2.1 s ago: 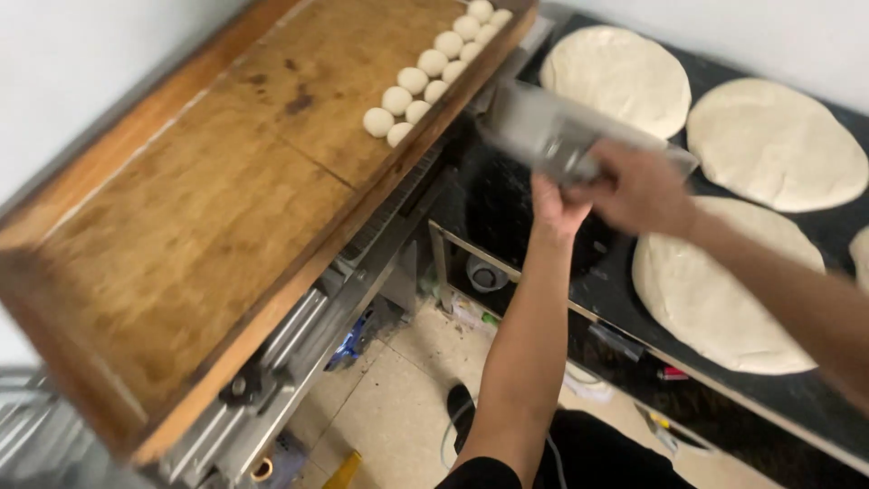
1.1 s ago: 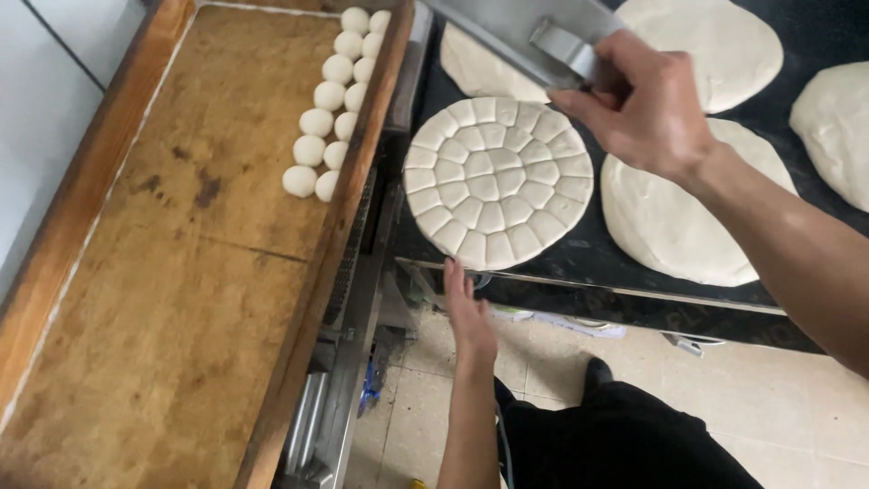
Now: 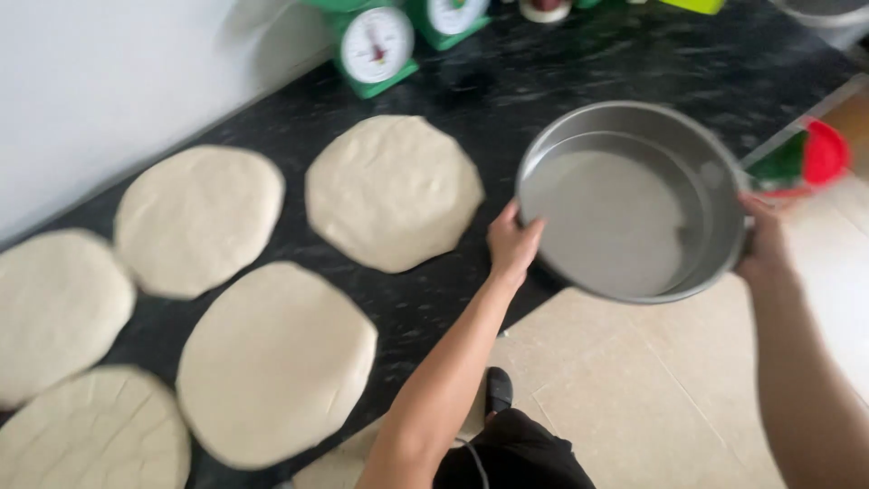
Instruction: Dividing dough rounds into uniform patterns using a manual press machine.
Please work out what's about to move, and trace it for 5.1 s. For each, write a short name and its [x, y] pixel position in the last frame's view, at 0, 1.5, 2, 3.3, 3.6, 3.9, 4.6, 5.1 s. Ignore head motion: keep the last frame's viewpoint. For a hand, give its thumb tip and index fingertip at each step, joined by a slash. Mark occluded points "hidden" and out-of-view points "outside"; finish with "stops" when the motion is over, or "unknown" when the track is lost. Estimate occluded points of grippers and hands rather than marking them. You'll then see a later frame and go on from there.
round metal pan: [631, 201] hidden hidden hidden hidden [627, 153] stops
large dough round: [52, 312] [75, 312] [48, 316] [26, 335] [15, 353] [254, 259] [626, 151] [631, 164]
left hand: [547, 218]/[539, 198] outside/[11, 288] outside/[10, 293] outside/[45, 335] outside/[9, 332] [155, 354]/[235, 266] [537, 174]/[580, 161] [585, 137]/[559, 110]
right hand: [752, 194]/[736, 193] [37, 251]/[67, 236] [36, 266]/[49, 250] [46, 325]/[61, 294] [135, 362]/[122, 294] [373, 319]/[348, 210] [662, 216]/[643, 188] [643, 127]/[631, 108]

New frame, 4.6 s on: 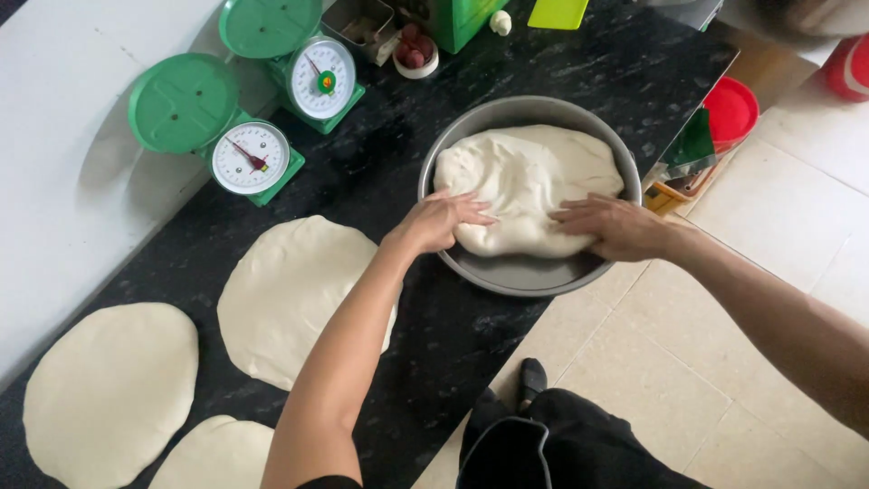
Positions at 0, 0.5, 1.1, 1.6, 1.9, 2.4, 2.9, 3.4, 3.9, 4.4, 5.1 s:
large dough round: [527, 190] [537, 193] [542, 170] [527, 193] stops
left hand: [451, 229]/[488, 206] [487, 179]/[455, 157] [500, 188]/[461, 170] [485, 177]/[460, 154] [491, 192]/[463, 164] [458, 210]/[442, 204] [422, 221]/[436, 209] [446, 234]/[429, 214] [532, 198]/[507, 170] [491, 160]/[460, 126] [528, 204]/[489, 184]
right hand: [583, 242]/[558, 217] [538, 160]/[522, 140] [493, 182]/[474, 148] [494, 175]/[474, 142] [481, 170]/[465, 137] [465, 189]/[442, 166] [468, 253]/[433, 224] [493, 236]/[459, 211] [508, 151]/[484, 134] [587, 109]/[584, 89] [467, 121]/[447, 113]

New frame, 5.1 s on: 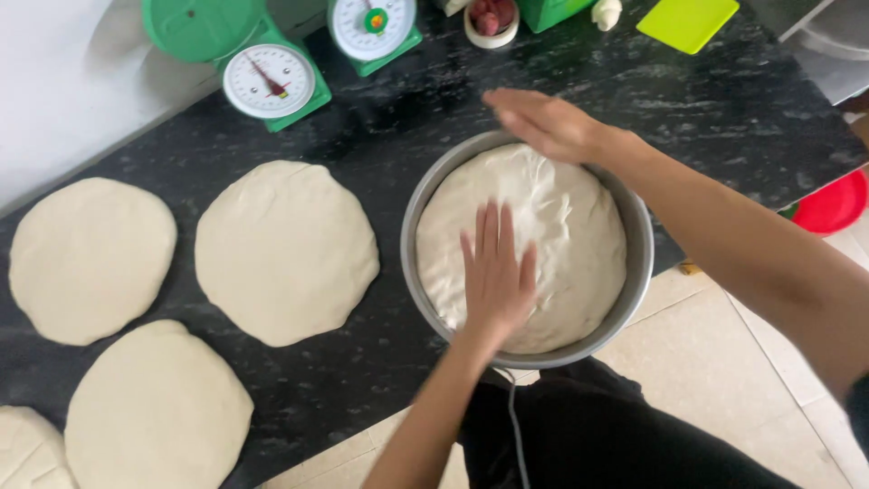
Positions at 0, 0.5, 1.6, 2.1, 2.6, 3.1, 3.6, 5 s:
left hand: [534, 248]/[504, 206] [529, 204]/[533, 168] [538, 167]/[551, 139] [490, 187]/[493, 155] [499, 226]/[490, 185] [459, 216]/[471, 189] [388, 274]/[389, 237] [478, 349]/[450, 346]
right hand: [509, 127]/[492, 106] [534, 205]/[541, 163] [547, 226]/[571, 187] [503, 199]/[514, 156] [514, 213]/[518, 165] [492, 261]/[496, 207] [450, 315]/[424, 274] [493, 159]/[470, 135]

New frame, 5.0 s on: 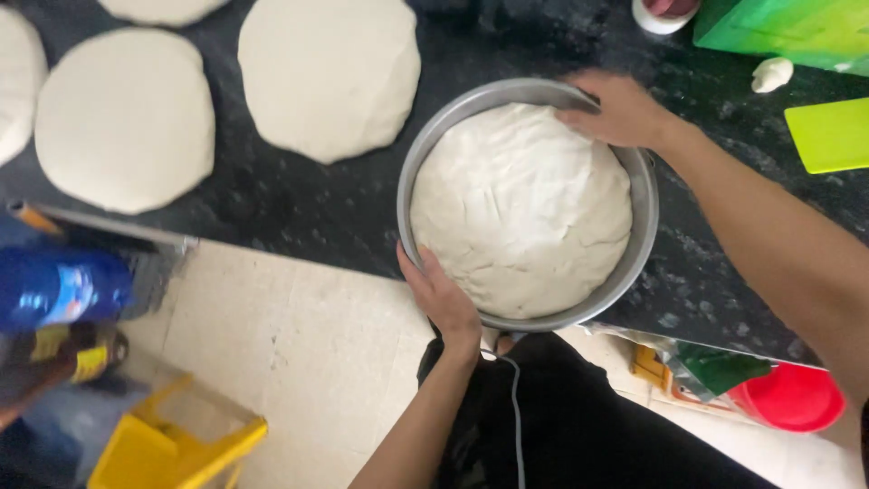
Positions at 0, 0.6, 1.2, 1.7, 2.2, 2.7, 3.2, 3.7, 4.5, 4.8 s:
round metal pan: [527, 204] [577, 176] [580, 197] [580, 197] [580, 197] [580, 197] [580, 197] [580, 197] [595, 199] [592, 192]
large dough round: [521, 211] [573, 183] [569, 200] [569, 200] [569, 200] [569, 200] [569, 200] [569, 200] [585, 202] [580, 196]
wooden-handled pastry brush: hidden hidden hidden outside outside outside [660, 59] [611, 119] outside hidden
left hand: [423, 247]/[404, 234] [541, 94]/[533, 62] [569, 152]/[566, 104] [483, 76]/[475, 47] [488, 88]/[477, 57] [488, 88]/[477, 57] [486, 84]/[476, 53] [485, 88]/[475, 56] [491, 156]/[475, 145] [481, 219]/[470, 198]
right hand: [564, 109]/[562, 73] [641, 220]/[684, 197] outside outside outside outside [741, 90]/[728, 75] [621, 132]/[623, 118] outside outside

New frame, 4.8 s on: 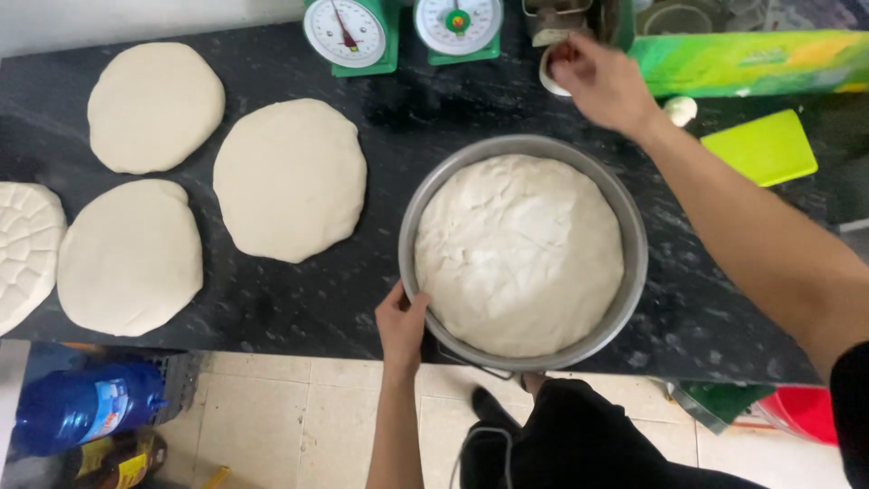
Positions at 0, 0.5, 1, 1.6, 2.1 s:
round metal pan: [523, 253] [646, 328] outside outside outside
large dough round: [519, 255] [627, 314] [813, 401] outside outside
left hand: [429, 293]/[420, 275] [566, 396]/[542, 357] [744, 459]/[709, 414] outside outside
right hand: [562, 74]/[572, 42] [758, 411]/[739, 394] outside outside outside

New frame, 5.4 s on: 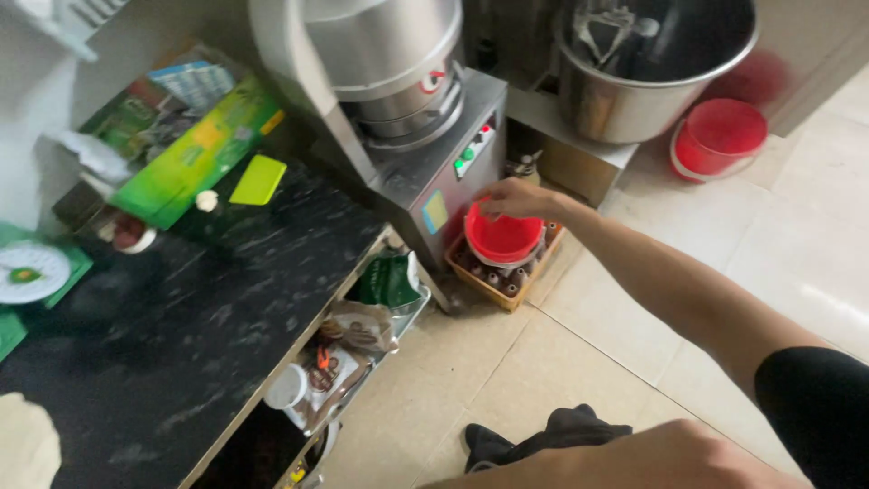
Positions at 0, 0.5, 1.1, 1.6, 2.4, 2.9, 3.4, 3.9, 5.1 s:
round metal pan: [411, 125] [411, 125] [411, 125] [427, 136] [493, 137] [352, 242] [88, 485] outside outside
large dough round: hidden hidden hidden hidden [491, 144] [350, 242] outside outside outside
right hand: [481, 207]/[472, 202] [442, 183]/[435, 178] [457, 106]/[453, 112] [465, 93]/[454, 119] [560, 167]/[558, 172] unknown

